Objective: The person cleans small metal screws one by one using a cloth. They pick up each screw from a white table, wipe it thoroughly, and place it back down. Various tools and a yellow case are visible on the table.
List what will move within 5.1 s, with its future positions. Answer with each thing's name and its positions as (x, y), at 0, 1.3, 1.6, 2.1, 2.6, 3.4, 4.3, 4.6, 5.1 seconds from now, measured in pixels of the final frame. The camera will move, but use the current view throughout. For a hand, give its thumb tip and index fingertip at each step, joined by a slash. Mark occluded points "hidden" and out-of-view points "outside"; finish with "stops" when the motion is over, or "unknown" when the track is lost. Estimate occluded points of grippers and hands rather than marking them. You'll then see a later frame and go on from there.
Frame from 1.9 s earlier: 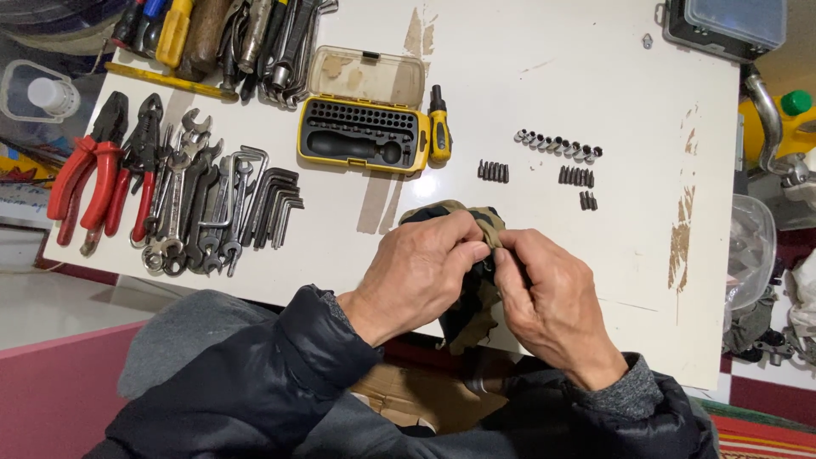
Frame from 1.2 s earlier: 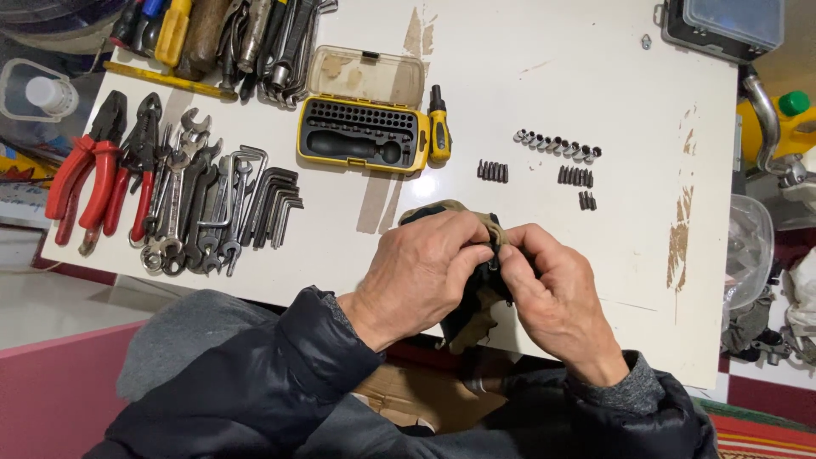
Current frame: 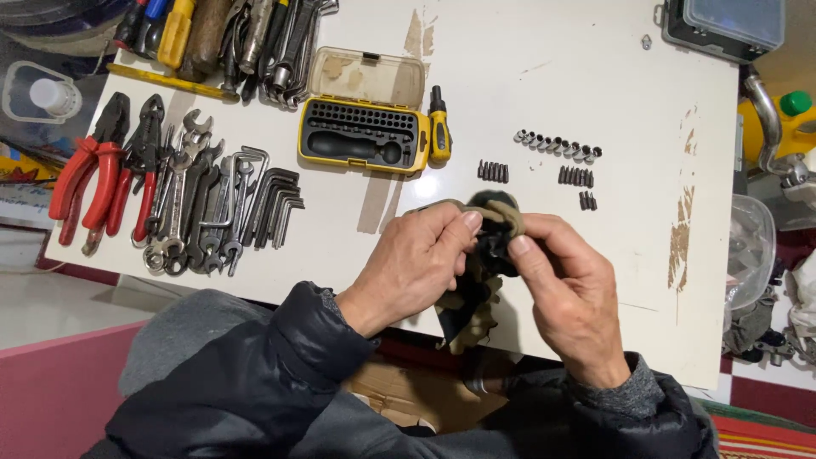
camouflage cloth: (474, 270) (473, 273) (483, 268) (492, 263) (486, 270) (478, 275) (482, 274) stops
left hand: (471, 210)/(471, 254) (477, 220)/(471, 262) (482, 223)/(476, 259) (483, 226)/(478, 262) (484, 235)/(485, 253) (485, 242)/(481, 247) (489, 247)/(485, 252) (487, 241)/(485, 247) (485, 239)/(485, 246)
right hand: (518, 234)/(495, 226) (492, 254)/(497, 235) (520, 235)/(526, 220) (539, 232)/(544, 218) (518, 236)/(525, 218) (503, 248)/(503, 233) (509, 248)/(509, 230) (517, 242)/(519, 224) (521, 235)/(523, 221)

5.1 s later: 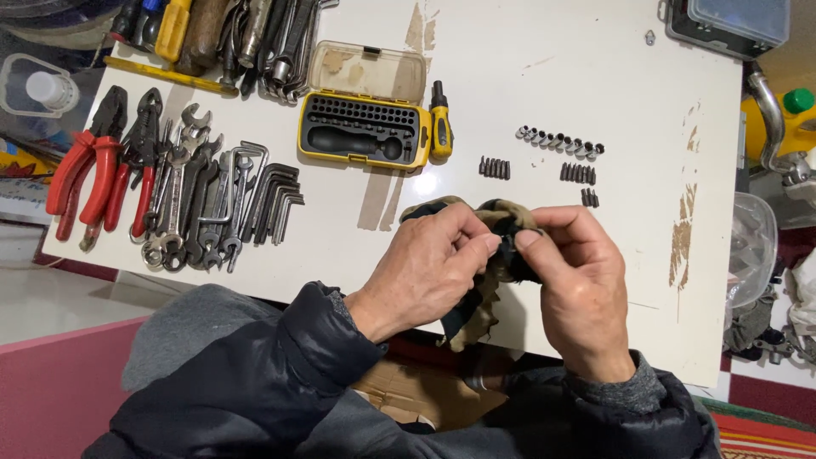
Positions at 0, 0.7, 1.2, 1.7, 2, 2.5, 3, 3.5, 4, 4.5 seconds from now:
left hand: (487, 236)/(486, 244) (493, 245)/(494, 258) (494, 248)/(490, 255) (491, 246)/(489, 259) (487, 235)/(486, 254) (485, 231)/(489, 259) (490, 234)/(493, 262) (496, 239)/(495, 267) (487, 239)/(486, 258) (485, 246)/(483, 265)
right hand: (523, 233)/(525, 218) (520, 242)/(519, 229) (513, 242)/(509, 226) (507, 245)/(505, 232) (500, 246)/(498, 228) (523, 239)/(525, 222) (533, 235)/(538, 218) (511, 248)/(513, 231) (505, 244)/(497, 231) (505, 254)/(499, 236)

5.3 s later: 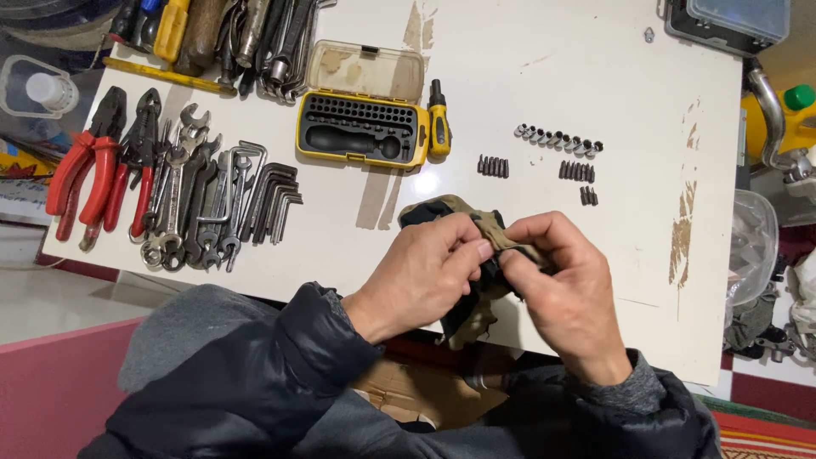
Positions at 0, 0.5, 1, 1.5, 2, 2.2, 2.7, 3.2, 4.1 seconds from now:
left hand: (483, 243)/(481, 259) (480, 231)/(473, 267) (489, 248)/(483, 251) (481, 230)/(479, 260) (482, 225)/(483, 250) (477, 227)/(482, 259) (485, 244)/(481, 257) (485, 237)/(487, 266) (481, 230)/(477, 249)
right hand: (503, 258)/(498, 240) (506, 259)/(502, 243) (501, 256)/(502, 234) (496, 255)/(495, 234) (502, 249)/(503, 229) (497, 253)/(498, 237) (501, 249)/(501, 237) (505, 246)/(505, 230) (507, 240)/(507, 221)

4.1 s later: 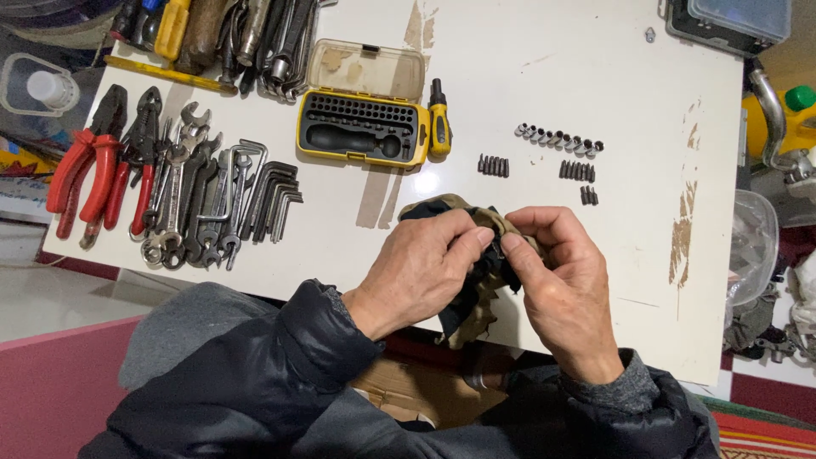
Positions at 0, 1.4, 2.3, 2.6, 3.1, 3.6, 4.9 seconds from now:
camouflage cloth: (482, 268) (451, 235) stops
small dark metal screwdriver bit: hidden (492, 232) (513, 176) (512, 173) stops
left hand: (481, 229)/(477, 247) (488, 227)/(492, 255) (515, 291)/(497, 303) (516, 290)/(498, 302) (512, 294)/(497, 305) (511, 295)/(495, 304) (509, 318)/(487, 317)
right hand: (506, 238)/(507, 220) (501, 235)/(495, 223) (522, 175)/(525, 170) (520, 170)/(525, 166) (536, 174)/(529, 169) (521, 173)/(520, 169) (603, 203)/(601, 195)

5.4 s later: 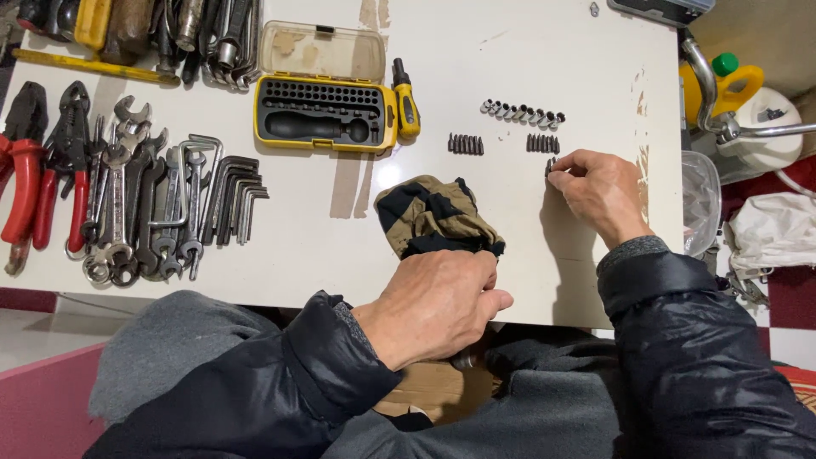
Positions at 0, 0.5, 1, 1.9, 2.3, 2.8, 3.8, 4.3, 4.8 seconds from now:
camouflage cloth: (436, 219) (436, 219) (436, 219) (436, 219) (436, 219) (456, 265) (526, 249) (508, 236) (508, 235)
small dark metal screwdriver bit: (549, 167) (538, 167) (503, 177) (496, 223) (493, 204) (495, 193) (509, 226) hidden hidden
left hand: (501, 298)/(479, 295) (499, 300)/(479, 292) (483, 198)/(484, 199) (482, 210)/(480, 218) (476, 199)/(481, 210) (481, 185)/(487, 201) (502, 224)/(508, 230) (495, 220)/(502, 226) (494, 216)/(499, 226)
right hand: (558, 178)/(554, 172) (545, 174)/(548, 178) (505, 185)/(502, 190) (493, 218)/(501, 219) (510, 212)/(518, 202) (495, 249)/(507, 250) (554, 212)/(568, 198) (518, 222)/(517, 206) (526, 231)/(524, 216)

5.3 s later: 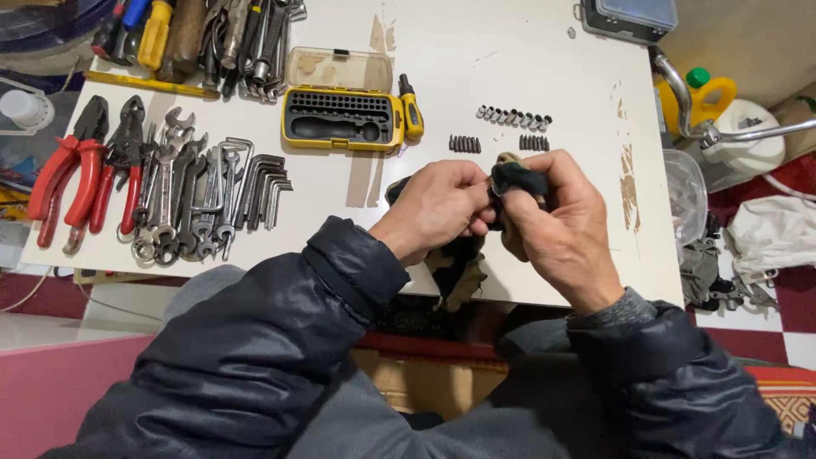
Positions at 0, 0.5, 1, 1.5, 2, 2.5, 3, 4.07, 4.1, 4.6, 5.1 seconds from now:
camouflage cloth: (505, 201) (509, 170) (516, 166) (511, 168) (495, 178) (504, 173) (515, 171) stops
left hand: (490, 192)/(498, 202) (490, 177)/(496, 186) (495, 165)/(502, 178) (487, 168)/(497, 182) (471, 185)/(481, 187) (480, 182)/(488, 188) (488, 180)/(494, 189) (493, 185)/(497, 190) stops
right hand: (510, 194)/(511, 180) (520, 164)/(516, 145) (531, 151)/(526, 138) (525, 160)/(523, 150) (498, 176)/(494, 162) (500, 174)/(504, 152) (509, 171)/(514, 151) (516, 177)/(518, 163) stops

